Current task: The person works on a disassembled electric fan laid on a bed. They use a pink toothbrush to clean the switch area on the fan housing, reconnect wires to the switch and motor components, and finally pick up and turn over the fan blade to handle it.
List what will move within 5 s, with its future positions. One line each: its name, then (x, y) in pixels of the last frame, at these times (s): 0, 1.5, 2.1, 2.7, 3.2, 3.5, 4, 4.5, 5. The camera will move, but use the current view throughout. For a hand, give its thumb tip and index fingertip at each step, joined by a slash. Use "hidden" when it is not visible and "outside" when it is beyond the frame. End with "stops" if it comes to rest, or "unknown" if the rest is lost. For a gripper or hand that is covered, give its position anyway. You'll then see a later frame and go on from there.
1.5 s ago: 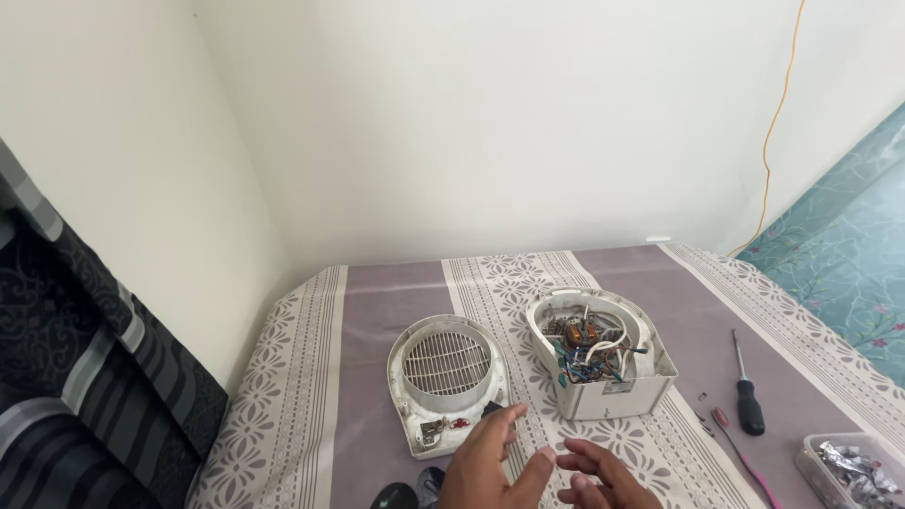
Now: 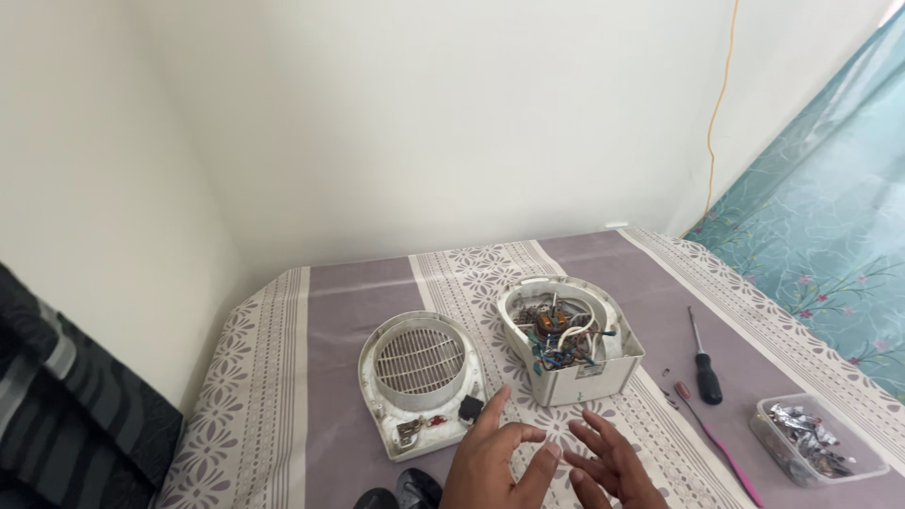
pink toothbrush: (718, 447) (689, 438) (680, 436) (664, 453) (573, 441) (510, 441) (471, 457) (455, 462) (451, 475)
left hand: (555, 448)/(538, 429) (620, 449)/(586, 431) (614, 458)/(581, 450) (594, 465)/(572, 453) (498, 464)/(484, 453) (457, 459)/(449, 453) (395, 440)/(395, 426) (414, 458)/(415, 450) (414, 458)/(414, 452)
right hand: (578, 469)/(589, 418) (653, 461)/(651, 421) (662, 456)/(660, 409) (658, 483)/(642, 468) (577, 476)/(553, 447) (524, 487)/(507, 439) (487, 496)/(479, 452) (473, 498)/(465, 464) outside/(461, 481)

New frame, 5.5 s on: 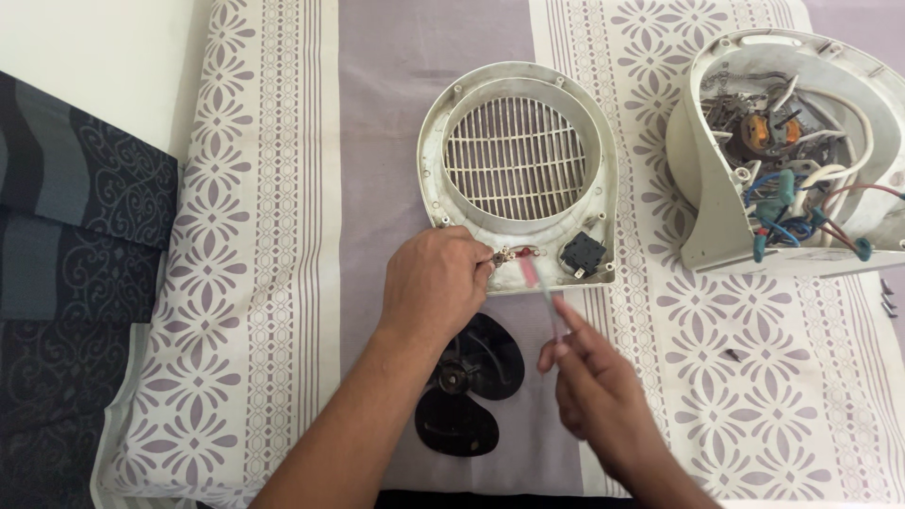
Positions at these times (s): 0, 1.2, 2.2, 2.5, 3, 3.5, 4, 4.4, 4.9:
pink toothbrush: (554, 322) (541, 285) (631, 303) (651, 296) (635, 283) (638, 275) (636, 277) (648, 283) (649, 280)
left hand: (486, 265)/(488, 259) (462, 261)/(464, 249) (477, 265)/(477, 247) (528, 272)/(533, 259) (547, 279)/(547, 265) (548, 275)/(545, 270) stops
right hand: (558, 350)/(553, 301) (546, 300)/(532, 281) (637, 329)/(624, 287) (664, 325)/(659, 287) (661, 312)/(633, 281) (670, 303)/(641, 272) (666, 305)/(639, 273) (680, 312)/(659, 284) (699, 303)/(662, 275)

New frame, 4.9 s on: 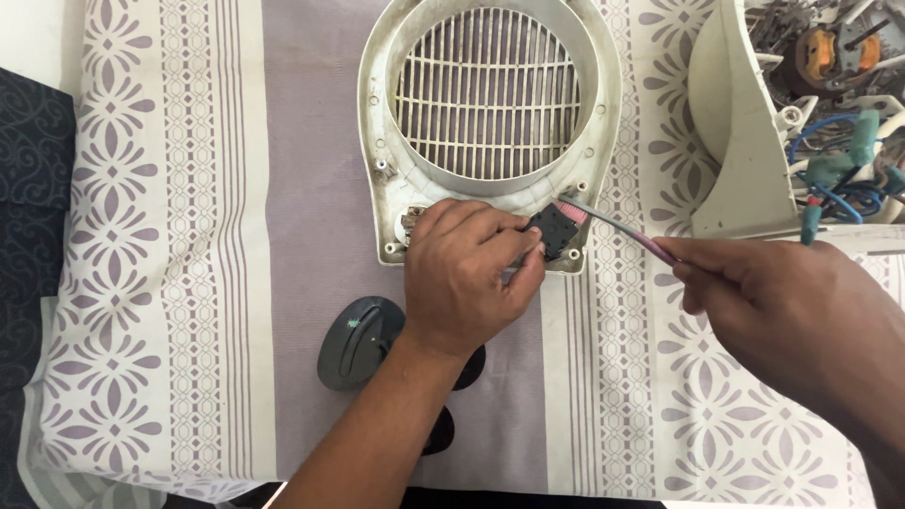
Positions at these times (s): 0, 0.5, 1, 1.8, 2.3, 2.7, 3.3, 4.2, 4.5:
pink toothbrush: (656, 250) (669, 246) (645, 280) (663, 255) (660, 260) (714, 227) (685, 228) (669, 230) (689, 233)
right hand: (715, 281)/(672, 244) (711, 274)/(689, 250) (675, 331)/(661, 288) (702, 279)/(675, 266) (681, 281)/(662, 267) (755, 245)/(737, 228) (711, 235)/(707, 219) (685, 240)/(686, 233) (717, 247)/(718, 228)

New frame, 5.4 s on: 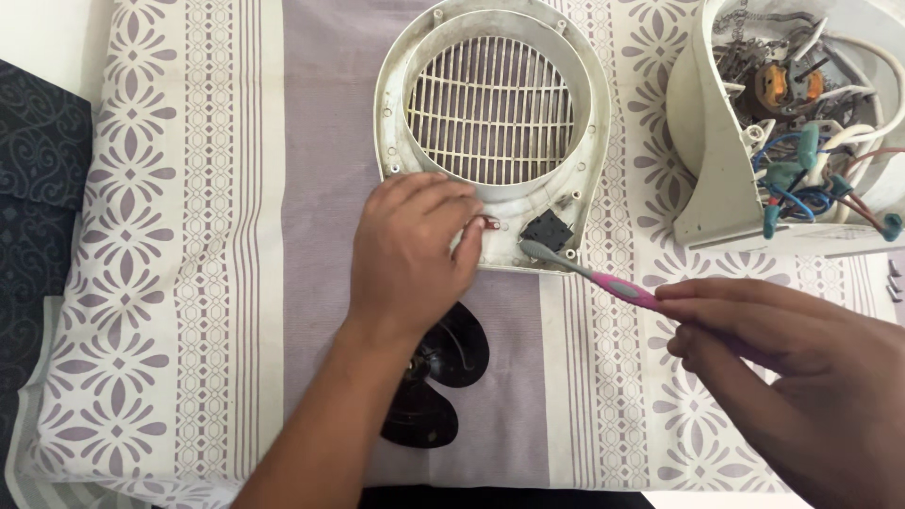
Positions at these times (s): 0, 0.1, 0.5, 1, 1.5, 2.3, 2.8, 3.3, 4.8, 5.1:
pink toothbrush: (625, 290) (625, 295) (627, 312) (614, 325) (618, 321) (640, 319) (596, 305) (599, 293) stops
right hand: (683, 336)/(667, 300) (684, 340)/(667, 304) (689, 365)/(665, 326) (664, 370)/(645, 343) (663, 360)/(641, 332) (705, 360)/(688, 330) (651, 339)/(629, 305) (662, 340)/(636, 300) (643, 334)/(618, 308) (650, 339)/(622, 302)

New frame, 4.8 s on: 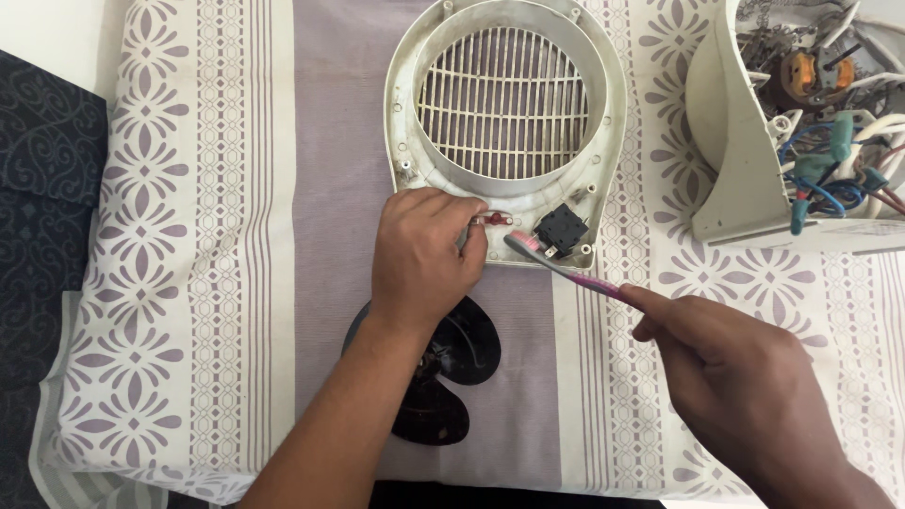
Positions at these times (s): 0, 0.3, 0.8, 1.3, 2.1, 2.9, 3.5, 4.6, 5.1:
pink toothbrush: (601, 287) (608, 288) (608, 295) (612, 296) (614, 297) (621, 287) (592, 277) (447, 197) (431, 210)
white fan cover with grille: (503, 127) (502, 126) (502, 127) (502, 127) (502, 127) (502, 127) (502, 127) (519, 129) (525, 125)
left hand: (477, 219)/(480, 208) (499, 223)/(501, 210) (541, 246)/(513, 252) (541, 246)/(528, 251) (540, 236)/(531, 241) (544, 224)/(536, 228) (501, 227)/(490, 190) (433, 226)/(418, 195) (442, 228)/(431, 196)
right hand: (659, 331)/(632, 305) (666, 336)/(637, 298) (664, 338)/(634, 298) (661, 335)/(636, 298) (658, 334)/(640, 299) (670, 329)/(656, 294) (631, 322)/(624, 286) (457, 223)/(450, 181) (446, 250)/(450, 223)

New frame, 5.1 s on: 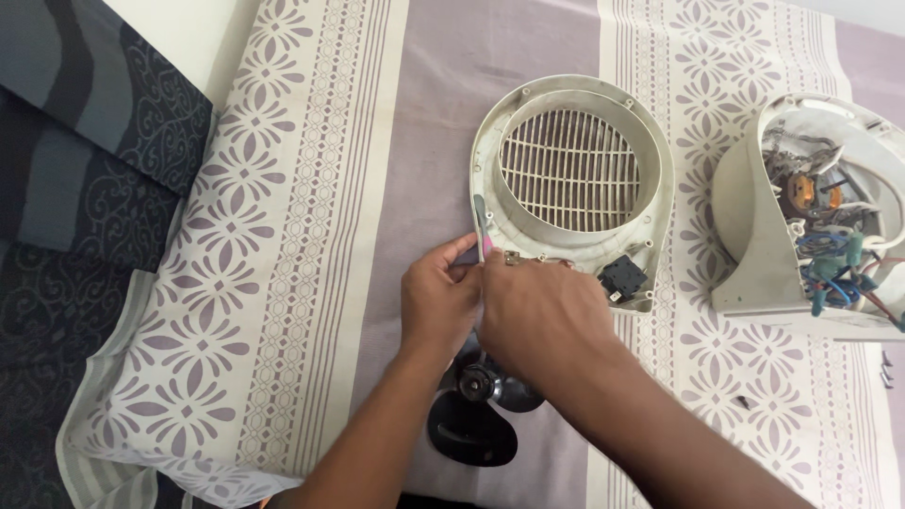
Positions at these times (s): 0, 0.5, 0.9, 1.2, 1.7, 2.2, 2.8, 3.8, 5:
pink toothbrush: (489, 250) (499, 260) (508, 259) (518, 255) (519, 259) (530, 252) (571, 259) (653, 248) (765, 331)
left hand: (486, 268)/(477, 237) (495, 267)/(490, 239) (501, 259)/(496, 249) (504, 263)/(499, 259) (504, 259)/(498, 266) (506, 261)/(493, 275) (490, 219)/(479, 203) (607, 95)/(605, 89) (804, 355)/(785, 331)
right hand: (501, 287)/(501, 264) (536, 304)/(518, 283) (554, 295)/(515, 267) (551, 276)/(538, 279) (563, 290)/(523, 259) (562, 288)/(537, 261) (595, 285)/(565, 261) (702, 302)/(629, 254) (740, 349)/(708, 319)

